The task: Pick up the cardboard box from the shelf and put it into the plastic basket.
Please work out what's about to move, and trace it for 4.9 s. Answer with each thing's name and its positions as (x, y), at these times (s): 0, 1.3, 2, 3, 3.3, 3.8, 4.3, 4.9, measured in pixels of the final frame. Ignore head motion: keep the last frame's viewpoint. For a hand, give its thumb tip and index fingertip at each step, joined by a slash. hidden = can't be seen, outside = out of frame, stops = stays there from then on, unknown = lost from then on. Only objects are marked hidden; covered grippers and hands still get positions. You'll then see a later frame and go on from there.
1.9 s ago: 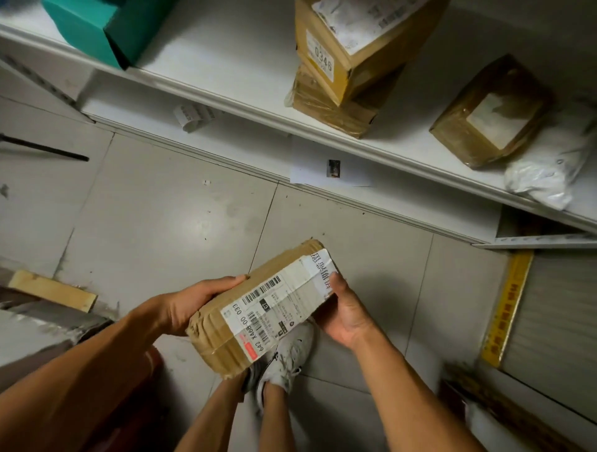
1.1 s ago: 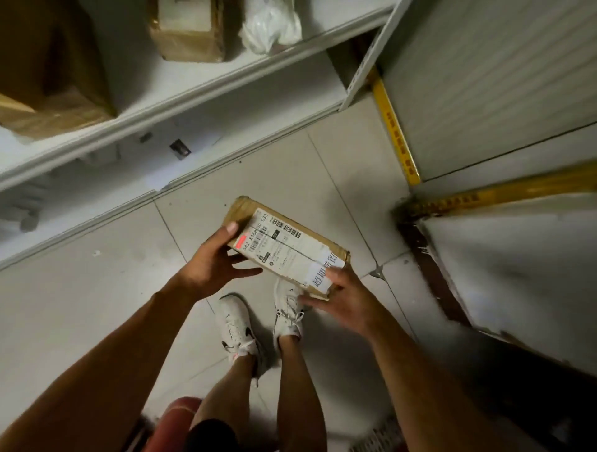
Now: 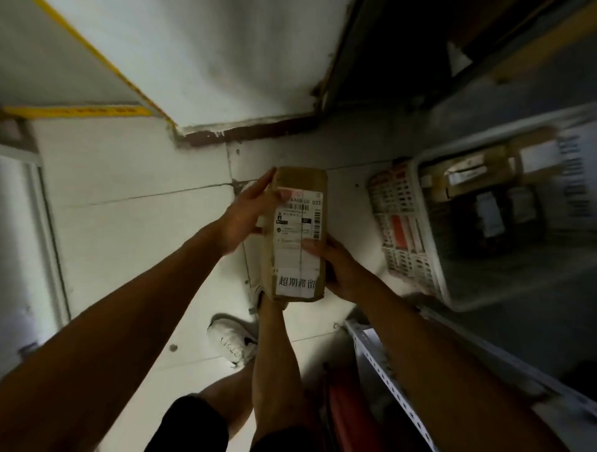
long brown cardboard box with white label: (298, 233) (498, 239) (467, 236) (468, 228) stops
left hand: (288, 195)/(284, 168) (535, 229)/(531, 214) (489, 226)/(489, 216) (458, 211)/(465, 204) (465, 213)/(473, 214) (490, 180)/(493, 183) (446, 168)/(450, 160) (316, 189)/(320, 176)
right hand: (295, 244)/(292, 235) (534, 230)/(501, 242) (488, 232)/(472, 241) (468, 221)/(459, 229) (470, 221)/(465, 225) (499, 205)/(493, 205) (464, 175)/(463, 177) (353, 190)/(350, 180)

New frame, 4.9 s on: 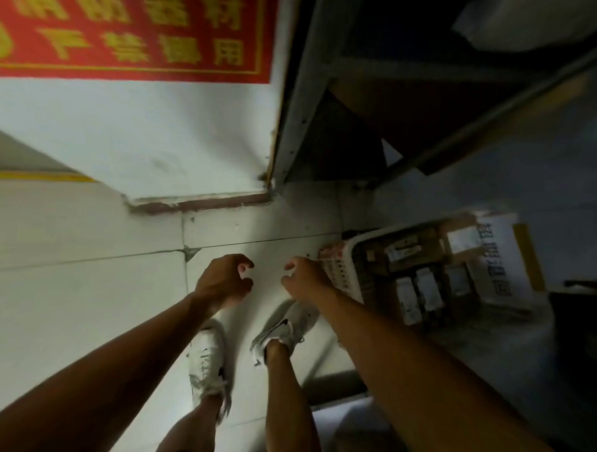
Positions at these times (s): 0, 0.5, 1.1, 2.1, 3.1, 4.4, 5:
left hand: (247, 278)/(253, 263) (80, 354)/(81, 331) outside outside outside outside outside
right hand: (283, 279)/(284, 267) (110, 319)/(114, 302) outside outside outside outside outside

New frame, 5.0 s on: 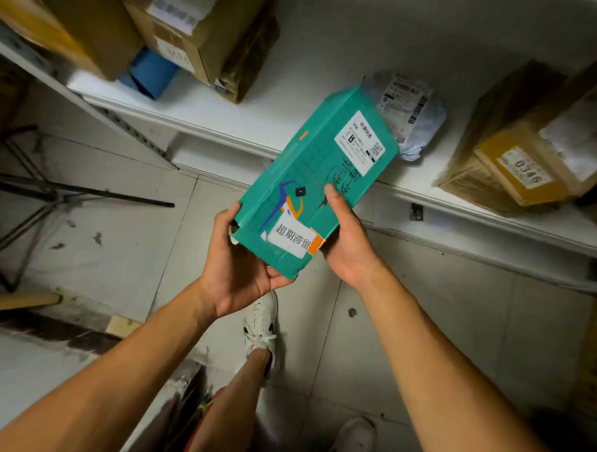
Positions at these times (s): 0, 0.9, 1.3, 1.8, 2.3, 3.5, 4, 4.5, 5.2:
teal cardboard box: (315, 182) (380, 312) (517, 449) outside outside outside outside outside outside
left hand: (243, 203)/(292, 219) (377, 400)/(352, 285) outside outside outside outside unknown
right hand: (318, 186)/(311, 186) (390, 324)/(379, 312) outside/(511, 446) outside outside outside unknown

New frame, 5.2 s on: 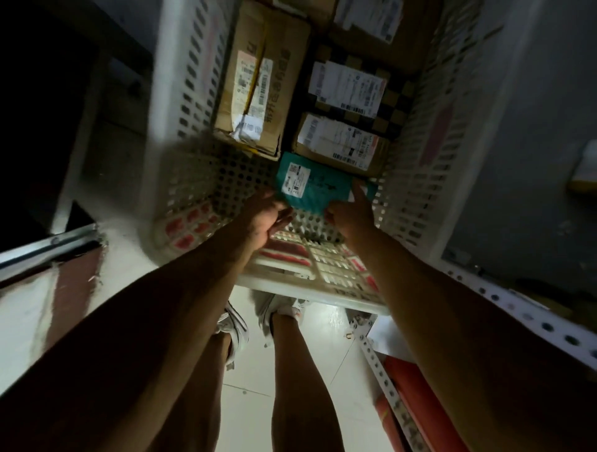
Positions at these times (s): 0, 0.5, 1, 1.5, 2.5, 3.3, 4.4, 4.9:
left hand: (286, 205)/(291, 197) (206, 254)/(213, 218) (96, 427)/(108, 377) outside outside outside outside outside
right hand: (330, 212)/(343, 183) (262, 264)/(267, 238) (179, 386)/(171, 351) outside outside outside outside outside

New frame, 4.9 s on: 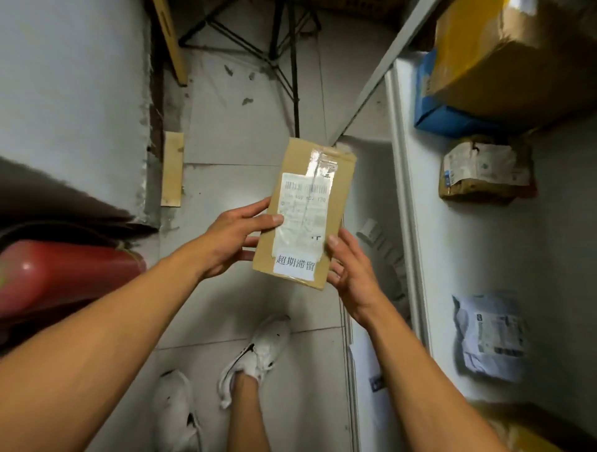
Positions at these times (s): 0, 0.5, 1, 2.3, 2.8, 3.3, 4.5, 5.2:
tan cardboard box with white label: (305, 213) (131, 329) outside outside outside outside outside hidden
left hand: (280, 220)/(280, 199) (88, 367)/(98, 327) outside outside outside outside outside unknown
right hand: (318, 239)/(330, 227) (135, 328)/(171, 269) outside outside outside outside outside unknown

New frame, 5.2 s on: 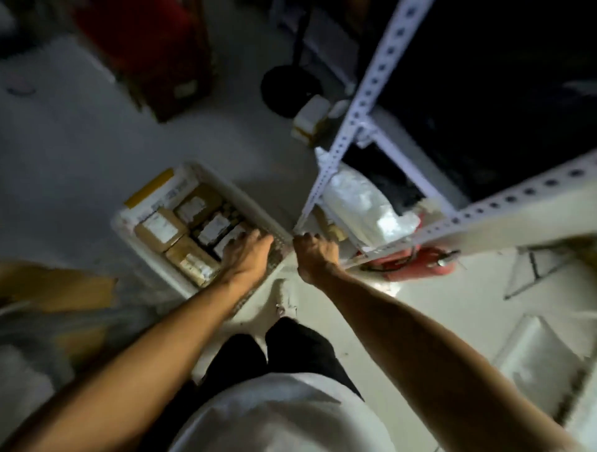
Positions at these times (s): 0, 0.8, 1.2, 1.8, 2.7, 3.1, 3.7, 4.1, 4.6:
small crumpled taped cardboard box: hidden outside outside outside outside outside (595, 328) (595, 325) (588, 335)
left hand: (259, 249)/(269, 234) (595, 364)/outside outside outside outside (586, 334)/(595, 329) outside/(591, 326) outside outside/(585, 317)
right hand: (304, 254)/(295, 242) outside outside outside outside (589, 352)/(594, 358) (591, 327)/outside outside/(590, 337) (591, 341)/(596, 350)

